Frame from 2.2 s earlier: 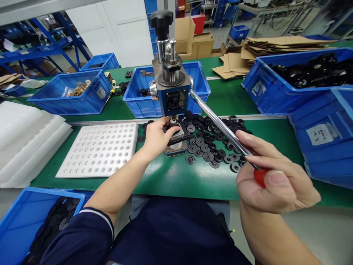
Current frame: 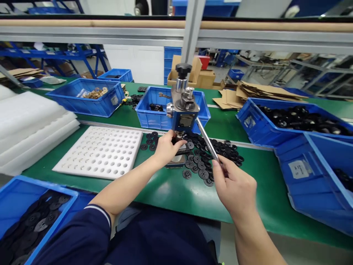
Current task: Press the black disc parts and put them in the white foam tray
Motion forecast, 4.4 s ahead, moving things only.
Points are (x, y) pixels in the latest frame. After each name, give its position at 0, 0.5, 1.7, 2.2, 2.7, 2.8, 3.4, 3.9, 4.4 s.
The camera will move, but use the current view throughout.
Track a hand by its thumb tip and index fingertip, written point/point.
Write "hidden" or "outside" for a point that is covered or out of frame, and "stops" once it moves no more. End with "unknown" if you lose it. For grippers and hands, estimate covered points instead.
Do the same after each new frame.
steel press lever with red knob: (211, 147) (217, 92) stops
black disc assembly with white-tipped shaft: (176, 139) (183, 178) (178, 185) (178, 185) (179, 184) (180, 185) (147, 147) stops
left hand: (185, 139)/(179, 138) (187, 181)/(182, 175) (179, 187)/(181, 182) (180, 186)/(181, 182) (180, 186)/(182, 183) (180, 187)/(183, 184) (154, 156)/(152, 154) (155, 126)/(153, 124) (116, 153)/(122, 163)

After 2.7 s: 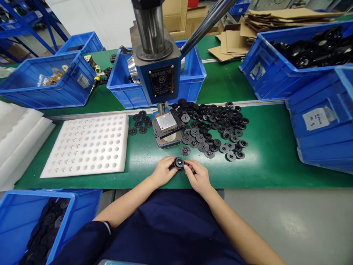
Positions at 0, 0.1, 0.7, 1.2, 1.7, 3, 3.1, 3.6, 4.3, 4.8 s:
black disc assembly with white-tipped shaft: (179, 163) (180, 164) (135, 133) (132, 132) stops
dark cylindrical shaft with white tip: hidden hidden hidden hidden hidden hidden (111, 148) (170, 162) stops
flat black plastic disc: (185, 150) (185, 150) (185, 150) (185, 150) (185, 150) (185, 150) (184, 151) (189, 161) (176, 161) (174, 160)
left hand: (179, 166)/(181, 162) (179, 166)/(181, 163) (143, 142)/(141, 139) (133, 106)/(131, 104) (99, 148)/(111, 156) unknown
right hand: (186, 166)/(182, 163) (187, 165)/(183, 161) (184, 165)/(181, 163) (186, 165)/(182, 163) (184, 165)/(182, 164) (185, 161)/(184, 153) (183, 160)/(182, 151) (185, 161)/(188, 156) (180, 163)/(175, 154) (180, 165)/(172, 155)

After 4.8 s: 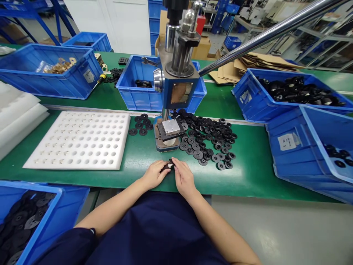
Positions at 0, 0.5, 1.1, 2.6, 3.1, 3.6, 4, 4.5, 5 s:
dark cylindrical shaft with white tip: (167, 167) (165, 167) (162, 160) (165, 165) (164, 165) (164, 167) stops
flat black plastic disc: (172, 163) (171, 163) (165, 158) (167, 163) (166, 163) (167, 165) stops
black plastic disc with raised hub: hidden hidden (210, 155) (208, 169) (207, 176) (194, 173) (184, 169) (170, 168) (170, 168)
left hand: (169, 169)/(171, 165) (169, 168)/(170, 165) (164, 162)/(165, 160) (169, 167)/(168, 169) (168, 167)/(167, 168) (169, 168)/(169, 165) (168, 167)/(170, 167) (170, 170)/(170, 167) (169, 170)/(170, 166)
right hand: (176, 168)/(170, 158) (170, 173)/(170, 158) (198, 160)/(203, 154) (204, 167)/(205, 162) (200, 173)/(205, 166) (193, 174)/(196, 167) (179, 168)/(184, 162) (167, 172)/(169, 162) (166, 172)/(168, 163)

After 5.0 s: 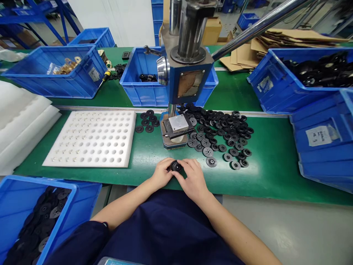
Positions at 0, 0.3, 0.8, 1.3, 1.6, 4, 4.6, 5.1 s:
steel press lever with red knob: (258, 27) (258, 27) (258, 27) (258, 27) (258, 27) hidden (241, 126) (234, 121)
dark cylindrical shaft with white tip: (172, 167) (171, 168) (170, 166) (171, 165) (174, 164) (176, 112) stops
flat black plastic disc: (174, 166) (174, 167) (174, 165) (174, 164) (178, 164) (175, 118) stops
black plastic disc with raised hub: (178, 166) (177, 167) (176, 165) (176, 165) (178, 163) (176, 119) stops
left hand: (177, 168)/(178, 164) (174, 168)/(178, 165) (173, 167)/(178, 165) (173, 166)/(177, 165) (176, 169)/(174, 168) (182, 115)/(179, 113) (182, 115)/(178, 115) (184, 117)/(177, 116)
right hand: (174, 171)/(176, 161) (173, 171)/(175, 162) (173, 169)/(175, 160) (174, 168)/(176, 159) (186, 169)/(186, 156) unknown

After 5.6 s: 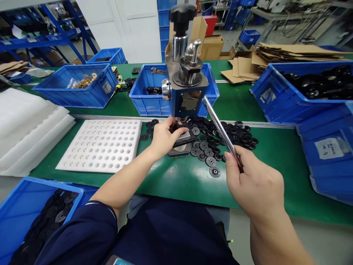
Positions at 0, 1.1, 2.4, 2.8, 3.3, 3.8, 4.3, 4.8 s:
steel press lever with red knob: (223, 132) (276, 130) (238, 57) (238, 57) (238, 57) (238, 57) (238, 57) (233, 99)
dark cylindrical shaft with white tip: (176, 126) (174, 144) (182, 176) (180, 176) (180, 176) (180, 176) (178, 173) (173, 125)
flat black plastic disc: (176, 130) (180, 145) (184, 176) (183, 175) (182, 176) (182, 175) (185, 173) (178, 131)
black plastic disc with raised hub: (177, 131) (182, 144) (185, 176) (184, 175) (183, 175) (183, 175) (186, 173) (179, 132)
left hand: (187, 127)/(182, 125) (183, 144)/(178, 144) (182, 176)/(186, 174) (182, 175)/(186, 171) (180, 176)/(186, 172) (180, 175)/(185, 171) (181, 176)/(182, 172) (179, 128)/(176, 126)
right hand: (231, 154)/(231, 149) (266, 186)/(311, 166) (184, 181)/(187, 173) (185, 182)/(187, 178) (184, 181)/(187, 181) (184, 181)/(187, 183) (193, 177)/(196, 184) unknown

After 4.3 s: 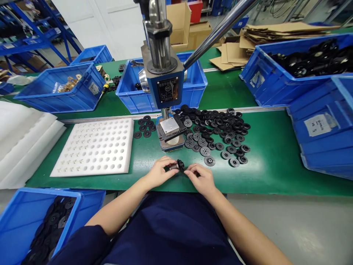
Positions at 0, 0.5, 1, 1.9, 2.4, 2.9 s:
steel press lever with red knob: (218, 33) (216, 86) (215, 119) (211, 40) stops
dark cylindrical shaft with white tip: (174, 166) (160, 118) (167, 117) (171, 163) (176, 188) (174, 186)
flat black plastic disc: (180, 166) (166, 123) (168, 121) (175, 165) (178, 188) (176, 186)
black plastic disc with raised hub: (181, 165) (167, 124) (169, 123) (177, 165) (181, 187) (179, 185)
left hand: (177, 169)/(177, 165) (166, 120)/(164, 119) (177, 119)/(171, 123) (173, 170)/(168, 160) (176, 185)/(178, 183) (174, 181)/(176, 183)

